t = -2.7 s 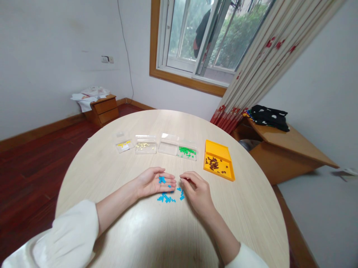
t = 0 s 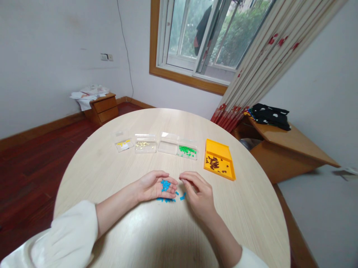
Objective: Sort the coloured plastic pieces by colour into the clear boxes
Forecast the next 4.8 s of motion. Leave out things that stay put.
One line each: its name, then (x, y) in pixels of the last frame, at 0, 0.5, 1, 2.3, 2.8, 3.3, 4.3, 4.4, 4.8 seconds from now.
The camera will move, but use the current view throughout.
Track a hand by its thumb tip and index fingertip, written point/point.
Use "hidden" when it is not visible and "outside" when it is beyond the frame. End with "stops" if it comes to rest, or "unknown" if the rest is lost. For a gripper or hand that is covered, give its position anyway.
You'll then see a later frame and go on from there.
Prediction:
handful of blue plastic pieces: (166, 185) (157, 175) (157, 175) (164, 182) (154, 174) (154, 174) (154, 174) (154, 174) (164, 184)
left hand: (170, 176)/(175, 182) (164, 170)/(158, 172) (163, 169)/(158, 172) (168, 174)/(169, 176) (162, 167)/(156, 170) (162, 167)/(156, 170) (161, 167)/(156, 170) (162, 168)/(157, 170) (168, 171)/(174, 179)
right hand: (185, 180)/(179, 179) (181, 202)/(175, 194) (182, 195)/(177, 192) (184, 180)/(181, 180) (167, 207)/(160, 192) (170, 198)/(164, 195) (176, 192)/(171, 196) (177, 190)/(172, 193) (180, 183)/(176, 182)

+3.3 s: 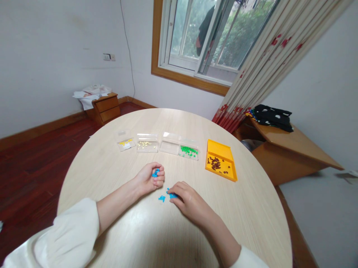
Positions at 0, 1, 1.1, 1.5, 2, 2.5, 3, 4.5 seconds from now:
handful of blue plastic pieces: (156, 173) (156, 173) (156, 173) (166, 183) (161, 178) (157, 175) (158, 176) (159, 177)
left hand: (163, 167)/(157, 169) (163, 167)/(158, 169) (163, 167)/(158, 169) (169, 170)/(176, 179) (166, 170)/(165, 173) (164, 168)/(159, 170) (165, 170)/(162, 171) (165, 171)/(164, 170)
right hand: (171, 198)/(166, 195) (177, 192)/(173, 195) (178, 190)/(174, 193) (182, 183)/(177, 182) (180, 187)/(175, 186) (177, 198)/(173, 201) (181, 188)/(177, 190) (187, 196)/(182, 197)

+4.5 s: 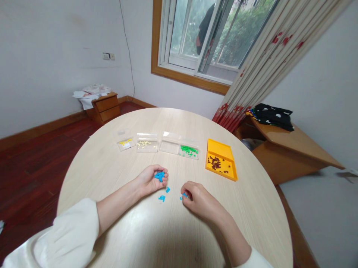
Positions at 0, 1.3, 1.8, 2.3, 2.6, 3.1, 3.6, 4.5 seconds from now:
handful of blue plastic pieces: (159, 176) (166, 183) (157, 175) (159, 178) (163, 180) (164, 183) (154, 170) (160, 177)
left hand: (165, 171)/(164, 169) (169, 172)/(177, 178) (165, 168)/(160, 171) (165, 170)/(161, 171) (167, 172)/(171, 175) (170, 174)/(174, 177) (161, 163)/(158, 167) (164, 168)/(172, 171)
right hand: (187, 196)/(182, 197) (185, 181)/(179, 179) (181, 198)/(178, 196) (183, 192)/(180, 195) (189, 179)/(186, 179) (188, 180)/(182, 177) (170, 195)/(162, 191) (183, 182)/(178, 183)

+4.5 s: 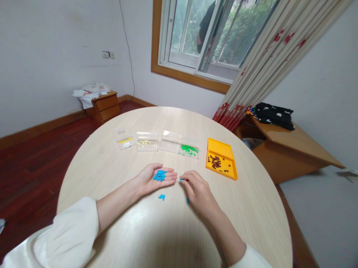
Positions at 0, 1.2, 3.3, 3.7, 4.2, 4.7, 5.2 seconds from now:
handful of blue plastic pieces: (160, 176) (154, 170) hidden (169, 144) stops
small bunch of blue plastic pieces: (162, 197) (162, 197) (162, 197) (162, 197) (162, 198) (167, 193) (163, 173)
left hand: (164, 167)/(172, 170) (162, 162)/(160, 167) unknown
right hand: (183, 181)/(178, 182) (162, 214)/(163, 209) (184, 182)/(176, 180) (191, 176)/(185, 177) (189, 179)/(183, 180) (186, 204)/(182, 197) (192, 197)/(184, 202)

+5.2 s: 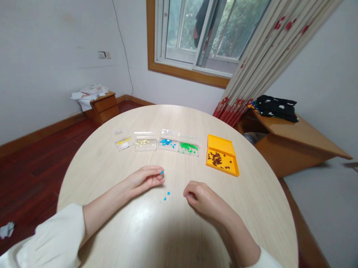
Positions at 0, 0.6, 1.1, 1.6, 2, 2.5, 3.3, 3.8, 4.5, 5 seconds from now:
small bunch of blue plastic pieces: (162, 173) hidden hidden hidden (149, 180) (157, 188) (155, 150) hidden hidden hidden
left hand: (163, 173)/(162, 171) (165, 174)/(153, 179) (166, 194)/(161, 195) (167, 198)/(168, 201) (160, 173)/(153, 176) (163, 181)/(167, 182) (160, 147)/(157, 143) (165, 132)/(164, 132) (165, 138)/(163, 134) (150, 149)/(144, 154)
right hand: (192, 196)/(185, 201) (187, 193)/(179, 195) (172, 197)/(163, 197) (174, 194)/(167, 195) (176, 192)/(169, 195) (178, 183)/(172, 183) (182, 182)/(175, 181) (180, 186)/(172, 186) (179, 187)/(171, 187) (223, 160)/(218, 156)

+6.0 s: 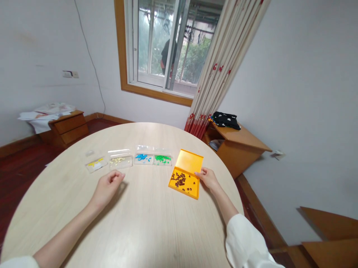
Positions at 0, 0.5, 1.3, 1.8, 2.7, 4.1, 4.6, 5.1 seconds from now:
yellow plastic game case: (186, 174) (172, 198) (171, 210) (170, 211) (154, 223) (154, 230) stops
clear box of green pieces: (163, 159) (163, 159) (163, 159) (163, 159) (163, 159) (150, 187) (151, 187) (149, 213)
left hand: (128, 176)/(123, 182) (157, 225)/(161, 207) (154, 223)/(159, 195) (156, 225)/(167, 207) (151, 212)/(154, 203) (142, 191)/(150, 188) (143, 194)/(147, 180) (141, 196)/(140, 203)
right hand: (192, 172)/(194, 171) (182, 193)/(183, 189) (186, 205)/(175, 198) (171, 230)/(165, 204) (169, 152)/(168, 149) (158, 194)/(151, 189) (157, 195)/(152, 186) (160, 223)/(156, 212)

